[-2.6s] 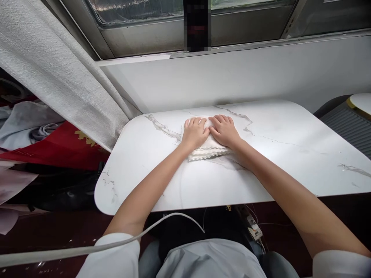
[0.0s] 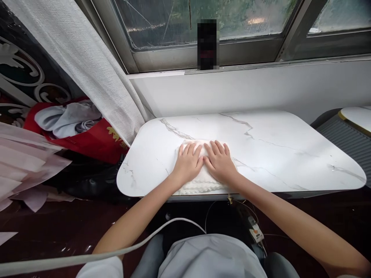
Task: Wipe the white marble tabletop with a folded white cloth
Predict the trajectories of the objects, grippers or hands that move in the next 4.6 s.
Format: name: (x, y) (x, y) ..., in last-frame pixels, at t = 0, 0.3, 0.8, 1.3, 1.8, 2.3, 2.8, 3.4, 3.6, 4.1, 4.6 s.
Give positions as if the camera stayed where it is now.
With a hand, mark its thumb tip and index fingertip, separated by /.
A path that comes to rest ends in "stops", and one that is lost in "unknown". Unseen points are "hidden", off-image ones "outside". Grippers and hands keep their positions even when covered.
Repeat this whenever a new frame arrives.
folded white cloth: (203, 168) (200, 177) (187, 169) (183, 147) (183, 133) (182, 127) (179, 125) (172, 128) (171, 134) (170, 163) (154, 181)
left hand: (200, 156)/(201, 147) (196, 166)/(198, 155) (184, 158)/(185, 149) (181, 137)/(182, 131) (180, 124)/(181, 120) (179, 118)/(181, 115) (177, 115)/(179, 113) (169, 119)/(171, 116) (168, 124)/(170, 121) (166, 154)/(169, 146) (149, 171)/(153, 161)
right hand: (205, 156)/(204, 145) (201, 166)/(200, 152) (188, 158)/(187, 147) (185, 137)/(183, 131) (184, 124)/(183, 120) (183, 118)/(182, 115) (180, 116)/(180, 114) (172, 120)/(173, 115) (172, 125)/(173, 119) (170, 157)/(170, 146) (150, 179)/(151, 160)

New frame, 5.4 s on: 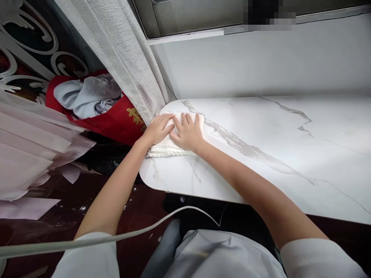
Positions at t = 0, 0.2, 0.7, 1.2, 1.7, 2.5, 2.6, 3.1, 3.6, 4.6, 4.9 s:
folded white cloth: (174, 136) (178, 129) (187, 114) (187, 109) (187, 109) (184, 135) (182, 143) (174, 180) (181, 175) (199, 115) (201, 110)
left hand: (173, 125)/(176, 118) (177, 118)/(179, 112) (187, 104)/(189, 99) (188, 99)/(189, 95) (187, 98)/(189, 95) (181, 125)/(183, 118) (179, 131)/(181, 124) (168, 168)/(172, 153) (177, 161)/(179, 147) (198, 103)/(199, 98) (199, 99)/(201, 95)
right hand: (171, 132)/(175, 118) (178, 122)/(178, 113) (189, 105)/(188, 99) (191, 99)/(189, 95) (191, 100)/(190, 95) (184, 129)/(183, 117) (182, 136)/(181, 123) (170, 177)/(170, 155) (181, 170)/(178, 151) (201, 105)/(198, 99) (204, 101)/(200, 96)

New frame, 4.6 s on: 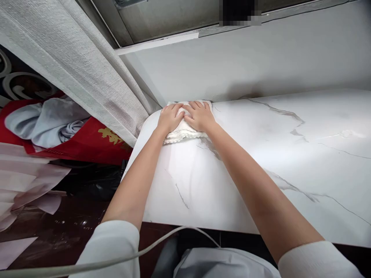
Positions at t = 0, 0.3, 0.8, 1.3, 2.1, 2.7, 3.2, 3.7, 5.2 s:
folded white cloth: (185, 124) (187, 118) (189, 122) (190, 152) (213, 192) (216, 139) (215, 120) (216, 115) (241, 174)
left hand: (182, 112)/(184, 106) (184, 106)/(185, 102) (185, 111)/(187, 105) (186, 142)/(189, 131) (209, 178)/(206, 159) (213, 127)/(215, 118) (211, 109)/(212, 103) (214, 102)/(214, 98) (241, 159)/(235, 142)
right hand: (185, 114)/(183, 107) (188, 109)/(185, 103) (189, 113)/(187, 105) (189, 147)/(188, 133) (214, 187)/(205, 163) (217, 132)/(212, 120) (215, 111)/(211, 104) (218, 103)/(213, 99) (247, 165)/(236, 146)

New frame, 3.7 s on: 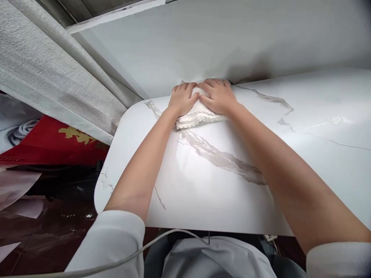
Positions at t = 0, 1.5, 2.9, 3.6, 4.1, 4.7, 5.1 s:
folded white cloth: (201, 106) (222, 171) (243, 138) (247, 112) (250, 105) (250, 102) (258, 105)
left hand: (197, 92)/(197, 87) (220, 156)/(216, 136) (240, 121)/(240, 109) (247, 95)/(245, 88) (252, 88)/(250, 81) (252, 83)/(251, 78) (258, 89)/(257, 82)
right hand: (200, 92)/(196, 87) (226, 162)/(217, 142) (241, 122)/(239, 107) (254, 93)/(249, 84) (259, 87)/(254, 80) (259, 82)/(253, 77) (267, 88)/(262, 80)

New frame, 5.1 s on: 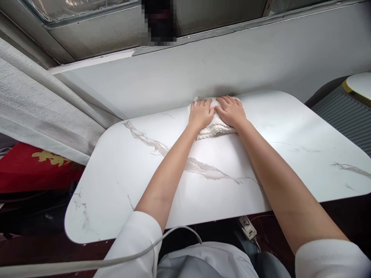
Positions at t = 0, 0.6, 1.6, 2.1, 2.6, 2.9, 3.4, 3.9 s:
folded white cloth: (216, 118) (232, 173) (252, 174) (236, 128) (236, 115) (237, 112) (238, 113) (256, 133)
left hand: (211, 107)/(212, 102) (232, 159)/(225, 141) (253, 162)/(247, 144) (234, 115)/(233, 109) (235, 102)/(235, 97) (236, 98)/(235, 95) (238, 100)/(236, 96) (255, 119)/(250, 110)
right hand: (217, 106)/(215, 100) (234, 158)/(231, 141) (255, 159)/(247, 140) (237, 115)/(234, 106) (238, 102)/(236, 95) (239, 98)/(238, 92) (241, 98)/(237, 92) (259, 118)/(253, 109)

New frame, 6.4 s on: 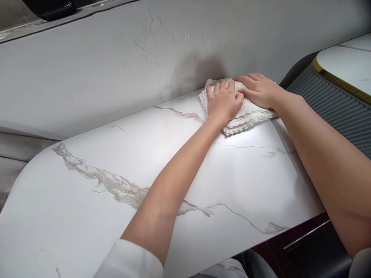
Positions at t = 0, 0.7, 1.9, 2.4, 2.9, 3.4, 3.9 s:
folded white cloth: (239, 107) (236, 98) (279, 135) (313, 178) (318, 185) (293, 158) (252, 111)
left hand: (236, 91)/(235, 86) (237, 80)/(235, 77) (282, 118)/(275, 105) (323, 166)/(305, 139) (326, 172)/(308, 144) (301, 142)/(287, 122) (251, 97)/(249, 89)
right hand: (238, 89)/(232, 82) (236, 77)/(232, 72) (282, 114)/(275, 99) (320, 158)/(306, 133) (322, 162)/(307, 136) (297, 134)/(287, 118) (252, 94)/(248, 83)

